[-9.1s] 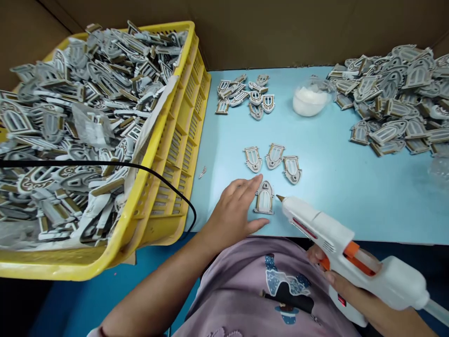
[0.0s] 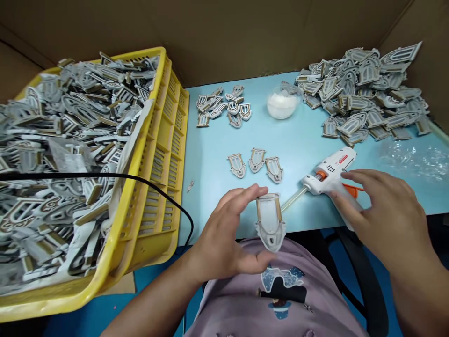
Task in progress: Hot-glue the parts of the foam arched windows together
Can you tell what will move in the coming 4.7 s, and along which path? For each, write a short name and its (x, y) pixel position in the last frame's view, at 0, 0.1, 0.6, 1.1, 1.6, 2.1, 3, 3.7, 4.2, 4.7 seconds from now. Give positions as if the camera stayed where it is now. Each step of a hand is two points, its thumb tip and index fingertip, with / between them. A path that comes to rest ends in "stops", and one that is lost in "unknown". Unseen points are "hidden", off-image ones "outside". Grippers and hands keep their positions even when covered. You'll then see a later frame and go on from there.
grey foam arched window: (270, 222) (274, 229) (291, 271) (297, 217) (279, 218) (277, 234) (245, 199) (252, 216) (239, 208) (259, 219)
left hand: (276, 259)/(256, 184) (283, 267)/(273, 194) outside/(286, 209) (278, 243)/(283, 199) (262, 220)/(275, 188) (269, 240)/(282, 206) (225, 196)/(252, 180) (233, 214)/(262, 188) (215, 203)/(252, 184) (240, 219)/(268, 197)
right hand: (329, 194)/(337, 179) (320, 205)/(313, 192) (319, 256)/(264, 227) (290, 232)/(307, 204) (273, 241)/(280, 216) (296, 219)/(286, 217) (322, 231)/(326, 239) (262, 262)/(250, 262) unknown

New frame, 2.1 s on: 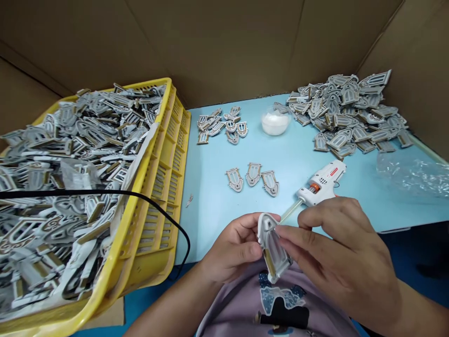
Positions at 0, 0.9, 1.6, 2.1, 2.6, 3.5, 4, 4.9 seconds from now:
grey foam arched window: (273, 247) (241, 213) (248, 229) (236, 222) (255, 232) (271, 230) (276, 257) (264, 248)
left hand: (264, 253)/(278, 219) (223, 210)/(248, 194) (230, 227)/(257, 202) (214, 217)/(249, 198) (237, 232)/(264, 211) (264, 247)/(263, 210) (266, 267)/(280, 228) (248, 243)/(275, 223)
right hand: (291, 231)/(280, 230) (317, 244)/(323, 252) (259, 276)/(247, 277) unknown

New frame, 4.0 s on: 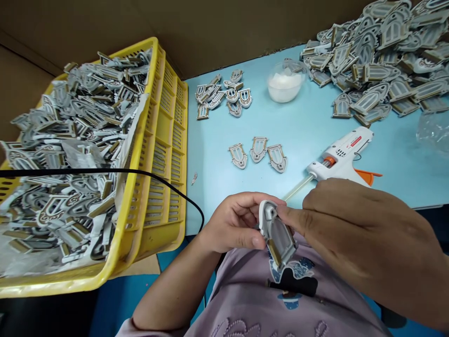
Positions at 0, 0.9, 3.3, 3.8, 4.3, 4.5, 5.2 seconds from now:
grey foam arched window: (278, 235) (264, 226) (257, 191) (257, 200) (260, 214) (262, 217) (306, 121)
left hand: (266, 245)/(284, 205) (246, 220)/(278, 200) (255, 209)/(248, 179) (263, 218)/(244, 192) (244, 224)/(249, 188) (240, 221)/(252, 188) (303, 128)/(302, 113)

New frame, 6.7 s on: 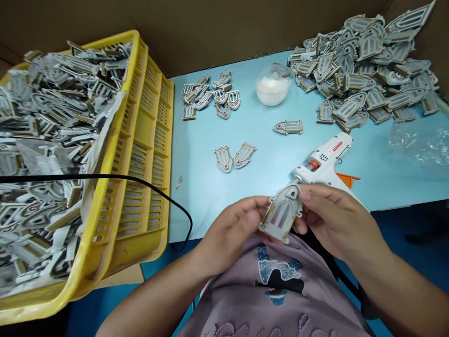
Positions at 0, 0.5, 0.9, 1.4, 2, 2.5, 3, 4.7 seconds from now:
grey foam arched window: (281, 213) (266, 227) (261, 226) (265, 229) (261, 227) (262, 227) (259, 223) (256, 223)
left hand: (271, 218)/(285, 210) (252, 221)/(288, 232) (248, 222)/(283, 231) (260, 239)/(280, 235) (248, 227)/(285, 232) (251, 226)/(274, 249) (247, 222)/(270, 249) (240, 218)/(280, 226)
right hand: (296, 194)/(283, 203) (278, 198)/(270, 219) (279, 202)/(272, 195) unknown

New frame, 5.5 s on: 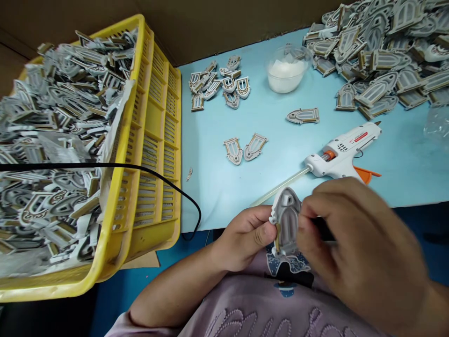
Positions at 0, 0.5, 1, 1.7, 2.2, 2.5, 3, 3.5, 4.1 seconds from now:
left hand: (276, 225)/(301, 230) (265, 218)/(301, 239) (269, 222)/(299, 236) (264, 220)/(300, 242) (272, 225)/(304, 243) (265, 218)/(295, 245) (272, 220)/(278, 242) (271, 218)/(285, 244) (273, 220)/(288, 250)

